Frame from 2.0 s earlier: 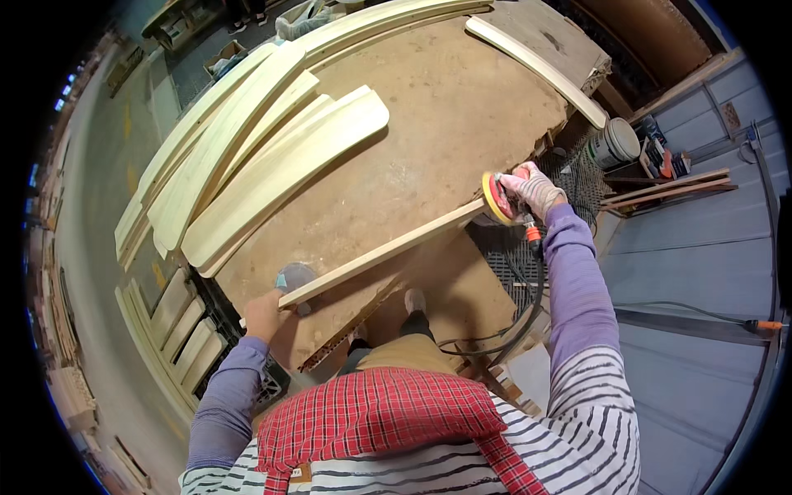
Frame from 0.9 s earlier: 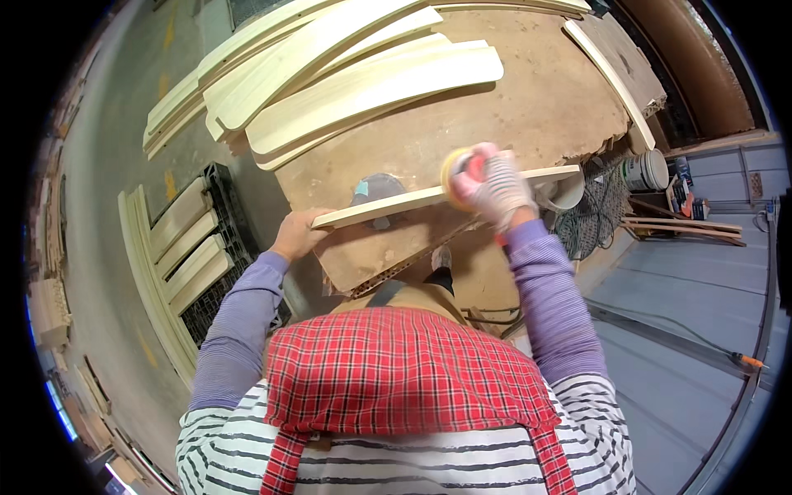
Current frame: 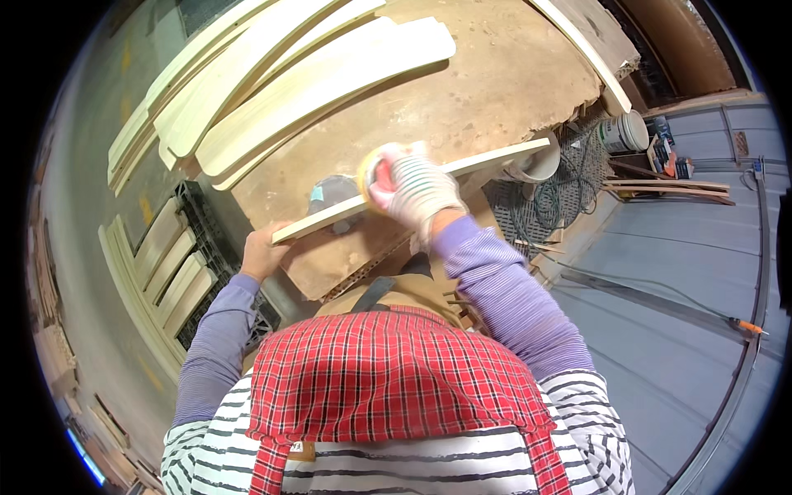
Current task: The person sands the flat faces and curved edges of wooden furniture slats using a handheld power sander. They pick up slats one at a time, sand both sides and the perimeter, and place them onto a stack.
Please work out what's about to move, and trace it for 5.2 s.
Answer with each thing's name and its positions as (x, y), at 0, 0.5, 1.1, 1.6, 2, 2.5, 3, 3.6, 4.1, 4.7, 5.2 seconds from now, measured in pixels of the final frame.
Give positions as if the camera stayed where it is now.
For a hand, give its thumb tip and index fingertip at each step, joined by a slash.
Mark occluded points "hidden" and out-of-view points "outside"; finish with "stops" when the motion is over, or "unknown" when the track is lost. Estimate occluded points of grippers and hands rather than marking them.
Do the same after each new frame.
red and yellow power sander: (382, 179) (466, 150) (452, 171) (332, 212) (496, 164) (303, 230) (344, 213) (346, 201) (489, 154) (342, 172) (557, 146)
pale wooden slat: (415, 186) (409, 188) (409, 187) (408, 182) (388, 194) (415, 185) (417, 182) (430, 177) (409, 186) (416, 166) (404, 176)
left hand: (293, 243)/(292, 225) (293, 245)/(293, 229) (299, 241)/(299, 225) (299, 238)/(299, 224) (306, 236)/(302, 222) (310, 227)/(310, 216) (308, 236)/(304, 222) (307, 236)/(301, 225) (304, 237)/(297, 226) (297, 227)/(290, 208) (287, 249)/(279, 235)
right hand: (385, 187)/(395, 158) (464, 145)/(478, 124) (449, 180)/(459, 144) (343, 235)/(333, 214) (493, 161)/(508, 134) (315, 242)/(308, 217) (351, 232)/(346, 200) (354, 212)/(356, 194) (486, 150)/(504, 126) (351, 197)/(333, 181) (555, 142)/(576, 137)

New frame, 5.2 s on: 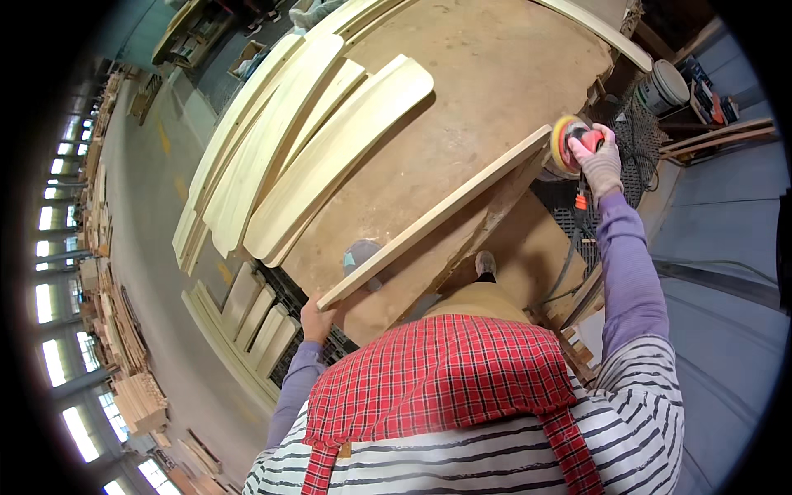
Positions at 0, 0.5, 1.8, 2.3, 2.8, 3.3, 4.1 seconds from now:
red and yellow power sander: (577, 145) (576, 210) (457, 229) (534, 239) (541, 207) (487, 229) (536, 215)
pale wooden slat: (436, 215) (427, 111) (409, 238) (419, 254) (426, 255) (410, 238) (411, 228)
left hand: (340, 304)/(332, 292) (419, 146)/(405, 150) (402, 253)/(406, 233) (395, 271)/(412, 245) (394, 270)/(410, 247) (395, 255)/(401, 237) (386, 250)/(383, 235)
right hand: (573, 142)/(596, 127) (574, 215)/(593, 195) (450, 249)/(451, 223) (535, 249)/(543, 222) (539, 199)/(538, 190) (473, 259)/(472, 234) (543, 212)/(552, 201)

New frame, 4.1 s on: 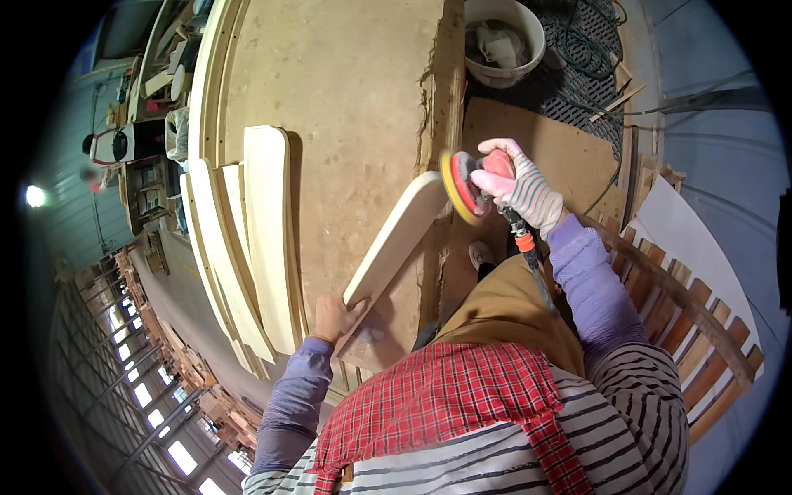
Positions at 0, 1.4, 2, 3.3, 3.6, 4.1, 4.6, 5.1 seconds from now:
red and yellow power sander: (475, 183) (423, 256) (469, 170) (424, 217) (475, 178) (456, 179) (397, 241) (383, 248)
pale wooden slat: (381, 264) (384, 273) (396, 273) (386, 277) (394, 273) (389, 273) (385, 271) (376, 251)
left hand: (369, 301)/(360, 287) (378, 309)/(371, 278) (378, 314)/(375, 286) (376, 312)/(373, 286) (375, 318)/(372, 291) (376, 312)/(373, 288) (386, 299)/(377, 274) (373, 289)/(353, 282)
right hand: (478, 176)/(488, 147) (416, 298)/(406, 273) (463, 153)/(465, 145) (422, 266)/(416, 237) (472, 166)/(472, 156) (450, 175)/(453, 142) (406, 265)/(400, 234) (380, 253)/(380, 236)

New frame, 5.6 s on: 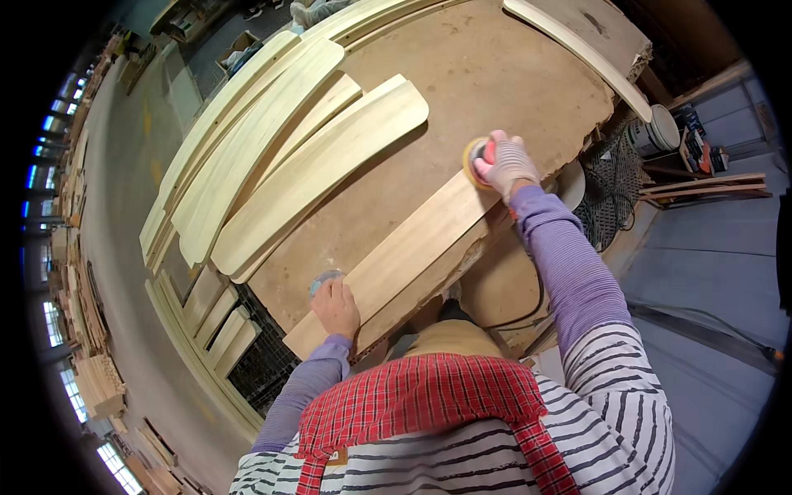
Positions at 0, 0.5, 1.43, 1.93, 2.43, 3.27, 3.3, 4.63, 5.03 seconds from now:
red and yellow power sander: (484, 161) (471, 159) (408, 227) (444, 204) (452, 215) (469, 178) (462, 178) (459, 195) (486, 199)
pale wooden slat: (398, 255) (391, 261) (383, 264) (392, 260) (394, 268) (402, 259) (398, 260) (399, 250) (403, 248)
right hand: (488, 160)/(491, 149) (472, 155)/(481, 142) (417, 232)/(425, 221) (447, 215)/(450, 196) (454, 223)/(457, 201) (464, 176)/(475, 158) (460, 177)/(471, 161) (460, 199)/(463, 193) (486, 197)/(493, 196)

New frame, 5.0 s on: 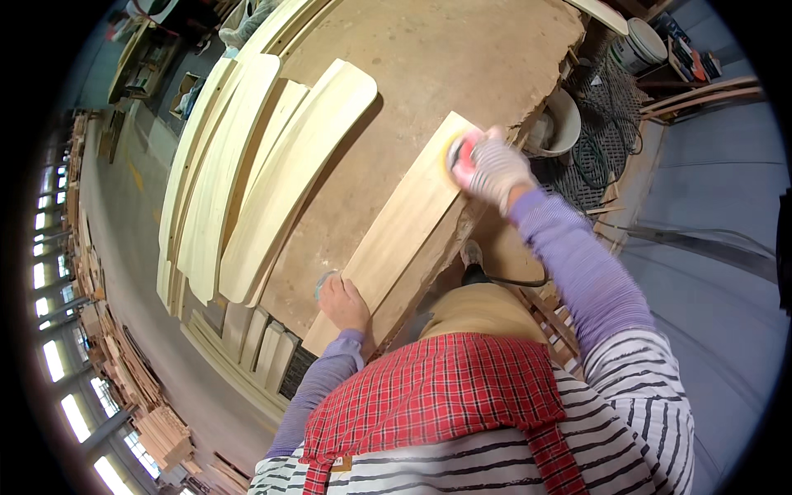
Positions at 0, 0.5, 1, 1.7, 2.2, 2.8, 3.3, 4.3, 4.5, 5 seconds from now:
red and yellow power sander: (467, 158) (463, 193) (477, 141) (376, 239) (432, 159) (427, 152) (439, 158) (412, 223) (473, 138) (370, 313)
pale wooden slat: (398, 229) (398, 230) (407, 234) (406, 212) (396, 228) (392, 236) (381, 258) (384, 245) stops
left hand: (351, 281)/(342, 272) (351, 282)/(343, 274) (355, 283)/(346, 274) (349, 283)/(340, 274) (350, 280)/(342, 272) (352, 278)/(343, 270) (296, 347)/(309, 335) (327, 305)/(326, 307) stops
right hand: (466, 156)/(474, 152) (460, 205)/(460, 181) (475, 150)/(479, 123) (377, 251)/(368, 241) (432, 170)/(435, 151) (427, 159)/(428, 140) (422, 163)/(433, 129) (406, 235)/(406, 204) (459, 142)/(474, 112) (372, 316)/(363, 302)

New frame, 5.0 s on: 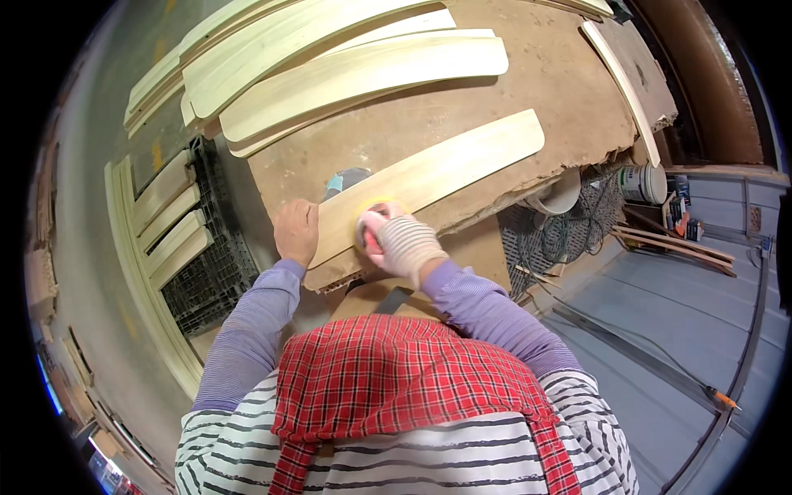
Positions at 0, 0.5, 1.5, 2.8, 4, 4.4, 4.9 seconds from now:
red and yellow power sander: (379, 231) (425, 163) (416, 163) (512, 121) (383, 184) (473, 168) (348, 220)
pale wooden slat: (421, 181) (406, 194) (423, 182) (415, 187) (422, 175) (412, 183) (413, 176)
left hand: (316, 208)/(312, 211) (319, 214)/(314, 215) (315, 216)/(309, 218) (318, 217)/(312, 220) (318, 212)/(314, 213) (285, 233)/(286, 224) (288, 226)/(294, 223)
right hand: (379, 236)/(379, 217) (429, 163)/(436, 144) (424, 175)/(428, 146) (507, 119)/(528, 106) (388, 194)/(392, 178) (471, 170)/(486, 154) (346, 229)/(348, 212)

